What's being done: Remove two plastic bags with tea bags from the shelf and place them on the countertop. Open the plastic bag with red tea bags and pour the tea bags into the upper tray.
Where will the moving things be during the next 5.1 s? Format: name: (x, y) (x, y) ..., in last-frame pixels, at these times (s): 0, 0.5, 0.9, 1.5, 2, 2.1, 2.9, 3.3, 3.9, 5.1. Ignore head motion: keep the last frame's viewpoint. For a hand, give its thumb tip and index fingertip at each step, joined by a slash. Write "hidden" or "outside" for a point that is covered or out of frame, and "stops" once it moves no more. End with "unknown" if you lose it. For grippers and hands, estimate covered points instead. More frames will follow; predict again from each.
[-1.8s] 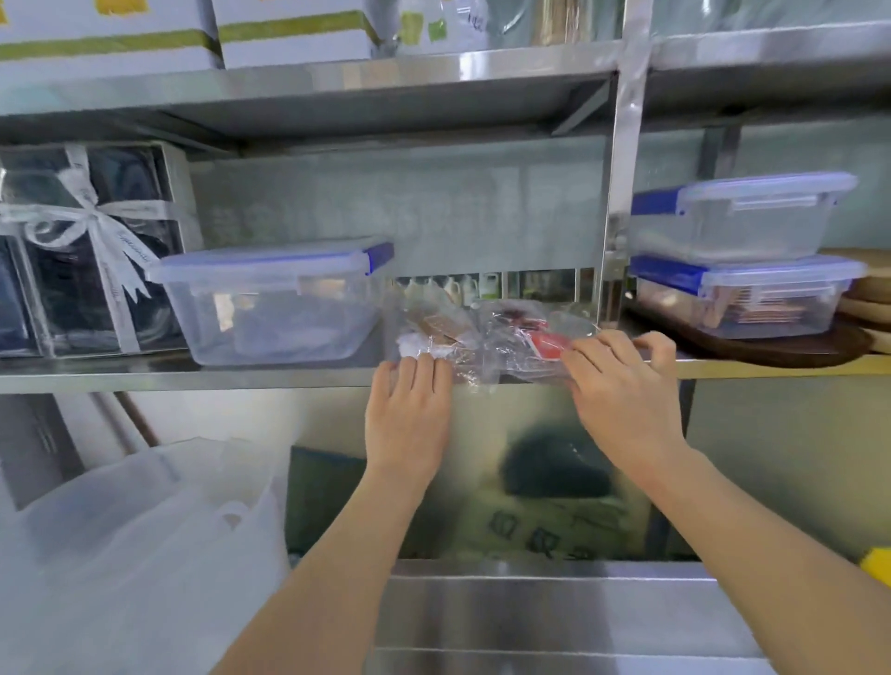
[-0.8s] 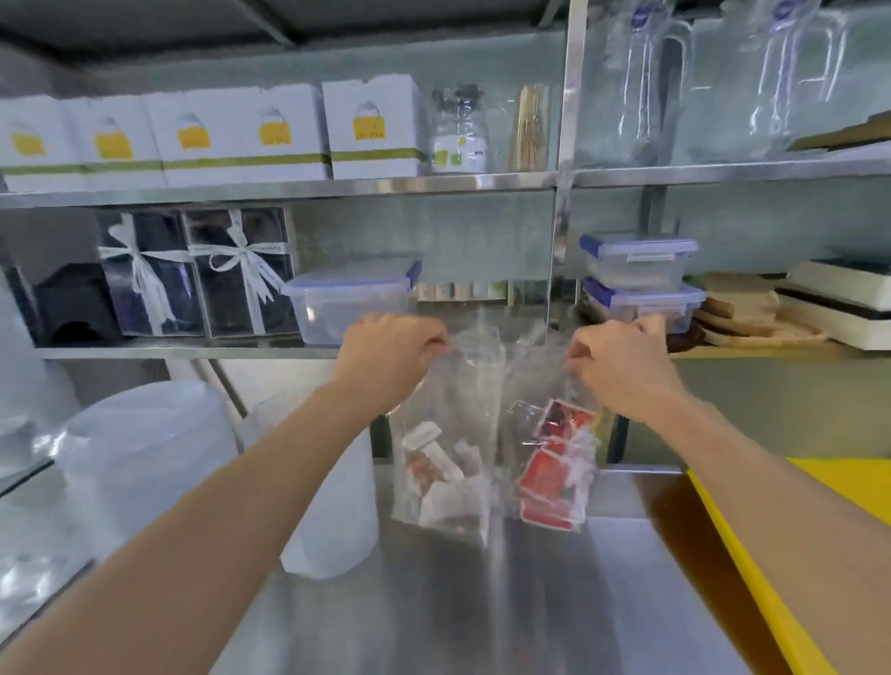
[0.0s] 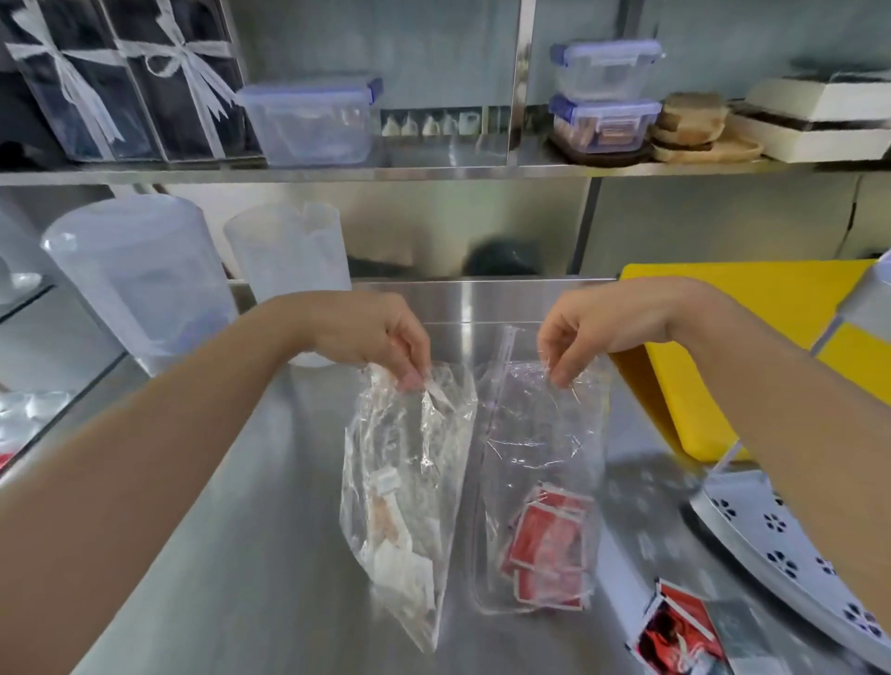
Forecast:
clear plastic bag for red tea bags: (543, 480) (516, 450) (514, 469) (505, 448) (521, 455) (525, 452) (533, 418) (545, 422) (613, 395) (595, 218)
clear plastic bag for brown tea bags: (406, 494) (418, 478) (418, 494) (416, 463) stops
bunch of red tea bags: (548, 547) (525, 506) (532, 521) (522, 511) (522, 509) (526, 511) (513, 498) (521, 509) (580, 518) (562, 420)
bunch of brown and white tea bags: (397, 550) (419, 514) (416, 520) (416, 498) stops
left hand: (425, 385)/(423, 389) (425, 379)/(422, 380) (421, 393)/(418, 378) (505, 394)/(507, 417) (517, 437)/(497, 429) (531, 465)/(503, 445) (552, 436)/(529, 421) (510, 448)/(507, 451) (624, 418)/(561, 347) (522, 175)/(537, 173)
right hand: (546, 386)/(546, 382) (513, 368)/(511, 369) (500, 381)/(501, 358) (463, 446)/(496, 392) (564, 435)/(556, 431) (571, 443)/(565, 440) (545, 410)/(527, 394) (589, 381)/(578, 367) (640, 311)/(652, 312) (685, 367)/(674, 370)

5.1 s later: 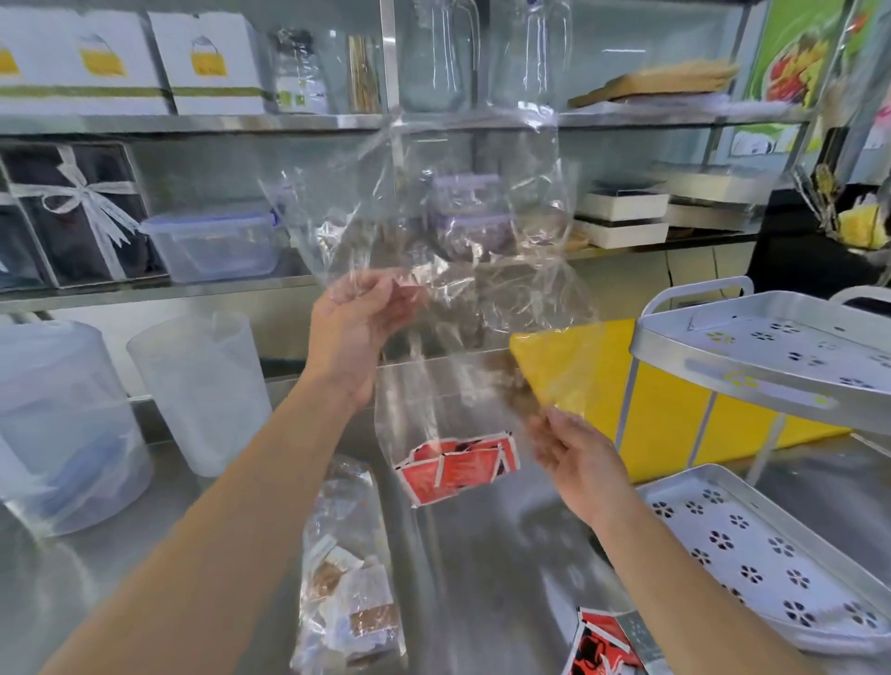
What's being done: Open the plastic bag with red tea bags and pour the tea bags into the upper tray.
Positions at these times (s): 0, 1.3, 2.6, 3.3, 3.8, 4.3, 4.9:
clear plastic bag for red tea bags: (452, 306) (461, 310) (582, 332) (703, 259) outside outside outside
bunch of red tea bags: (457, 466) (606, 396) (728, 429) (837, 383) outside outside outside
left hand: (394, 282)/(402, 281) (301, 323)/(279, 303) (406, 208)/(408, 210) outside outside outside outside
right hand: (541, 407)/(538, 412) (662, 255)/(661, 257) (806, 269)/(808, 272) outside outside outside outside

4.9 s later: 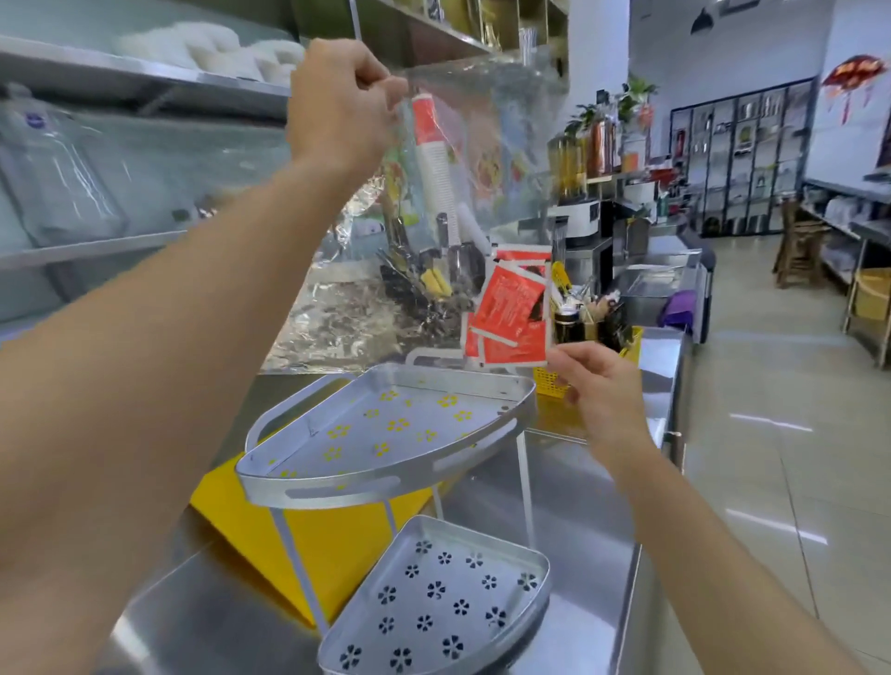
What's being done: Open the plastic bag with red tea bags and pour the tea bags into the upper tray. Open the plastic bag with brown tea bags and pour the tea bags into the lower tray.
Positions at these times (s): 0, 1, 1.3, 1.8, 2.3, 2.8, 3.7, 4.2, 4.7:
clear plastic bag for red tea bags: (411, 230) (453, 235) (422, 246) (389, 255) (357, 229) (247, 264) outside outside outside
bunch of red tea bags: (507, 309) (469, 370) (403, 414) stops
left hand: (403, 83)/(401, 102) (323, 190)/(320, 204) (275, 205)/(286, 225) (246, 216)/(265, 237) (250, 293)/(253, 303) (128, 326)/(130, 343) outside outside outside
right hand: (545, 353)/(544, 356) (596, 149)/(604, 146) (555, 128)/(557, 127) (487, 279)/(481, 284) (486, 170)/(488, 181) (405, 166)/(408, 183) (177, 601)/(195, 602) (245, 623)/(248, 614) outside

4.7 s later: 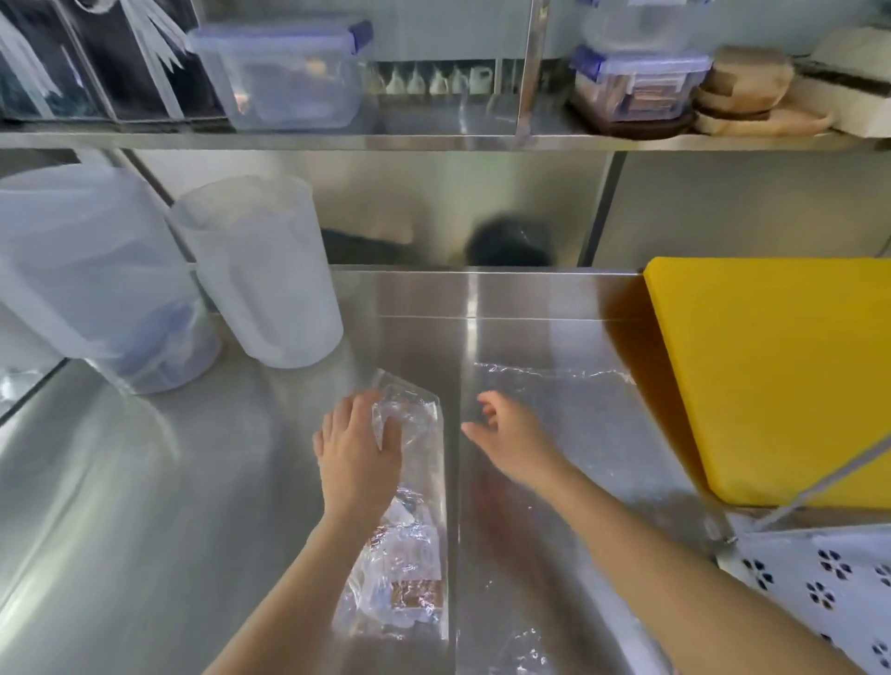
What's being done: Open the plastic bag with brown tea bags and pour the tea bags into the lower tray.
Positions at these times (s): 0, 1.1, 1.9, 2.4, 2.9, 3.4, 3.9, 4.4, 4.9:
clear plastic bag for brown tea bags: (401, 512) (417, 475) (494, 347) (539, 281) (501, 243) (489, 292) (609, 437) outside outside
bunch of brown and white tea bags: (398, 571) (410, 580) (453, 548) (500, 514) (561, 587) (673, 530) outside outside outside
left hand: (393, 410)/(384, 395) (403, 502)/(375, 494) (496, 427)/(442, 358) (489, 267)/(495, 231) (368, 195)/(353, 139) (354, 320)/(355, 323) (468, 452)/(464, 438) (747, 538)/(739, 523) (828, 659)/(847, 672)
right hand: (463, 421)/(477, 395) (458, 413)/(438, 448) (543, 293)/(506, 316) (625, 406)/(625, 399) (664, 440)/(659, 417) (765, 396)/(799, 420) outside outside outside

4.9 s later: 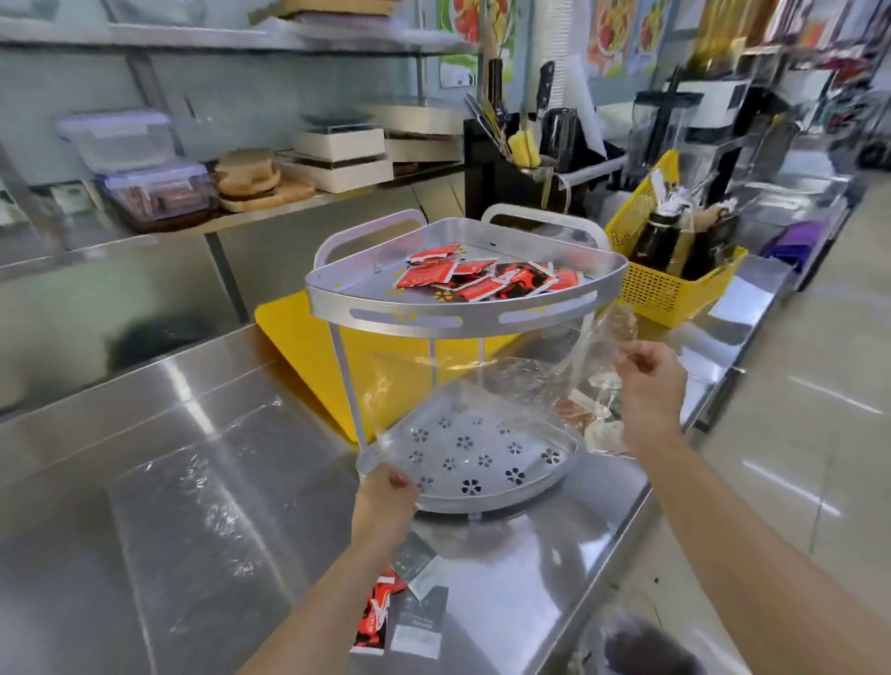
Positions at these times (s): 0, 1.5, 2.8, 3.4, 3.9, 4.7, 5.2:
clear plastic bag for brown tea bags: (501, 404) (506, 419) (481, 385) (483, 374) (496, 388) (476, 413) (286, 505)
bunch of brown and white tea bags: (599, 415) (544, 437) (480, 420) (520, 395) (487, 446) stops
left hand: (408, 488)/(413, 487) (476, 376)/(476, 395) (396, 329)/(403, 322) (406, 369)/(403, 361) (366, 303)/(373, 288) (364, 391)/(364, 386) (153, 457)/(175, 425)
right hand: (616, 353)/(617, 343) (594, 449)/(586, 438) (555, 345)/(573, 313) (561, 343)/(558, 345) (575, 312)/(574, 306) (559, 374)/(567, 361) (507, 350)/(505, 352)

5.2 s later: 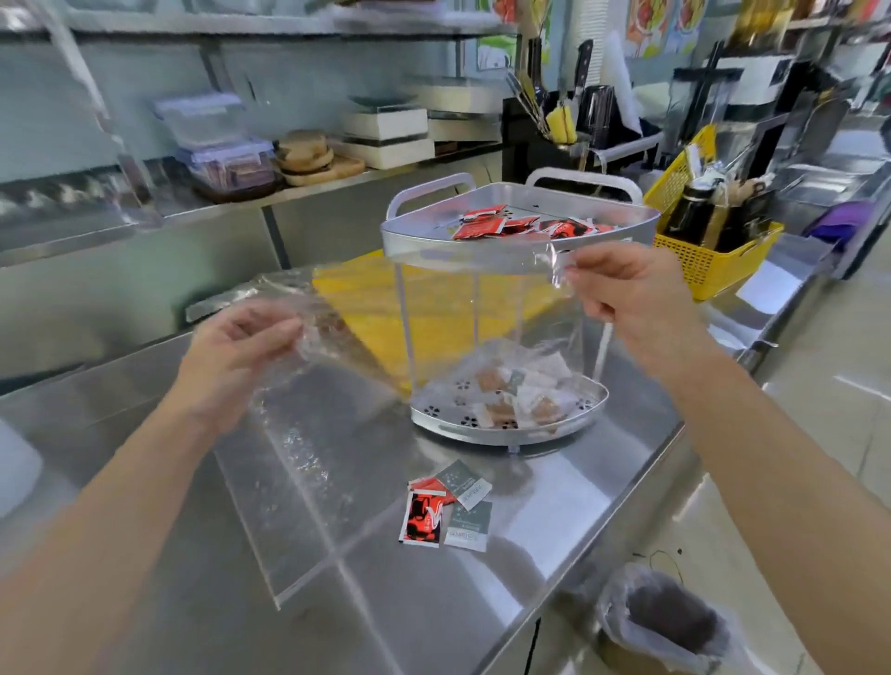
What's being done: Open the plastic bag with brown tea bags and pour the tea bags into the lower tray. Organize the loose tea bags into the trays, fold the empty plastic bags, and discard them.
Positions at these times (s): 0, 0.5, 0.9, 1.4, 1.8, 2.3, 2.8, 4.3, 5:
clear plastic bag for brown tea bags: (418, 334) (263, 435) (265, 435) (287, 451) (290, 436) (299, 428) stops
pair of red and black tea bags: (425, 511) (425, 511) (425, 511) (425, 511) (425, 511) (425, 511) (421, 498) (436, 500) (467, 175)
pair of gray-green tea bags: (466, 505) (466, 505) (466, 505) (466, 505) (466, 505) (466, 505) (464, 508) (484, 430) (482, 409)
left hand: (301, 329)/(302, 320) (103, 357)/(99, 378) (144, 400)/(149, 420) (197, 430)/(178, 443) (211, 405)/(196, 404) (443, 503)/(441, 474) (411, 520)/(410, 496) (440, 499)/(429, 480) (474, 168)/(464, 155)
right hand: (556, 272)/(557, 264) (364, 299)/(364, 310) (333, 340)/(341, 355) (347, 369)/(349, 377) (344, 367)/(352, 370) (422, 434)/(426, 419) (448, 483)/(463, 468) (474, 440)/(499, 419) (497, 392)/(499, 393)

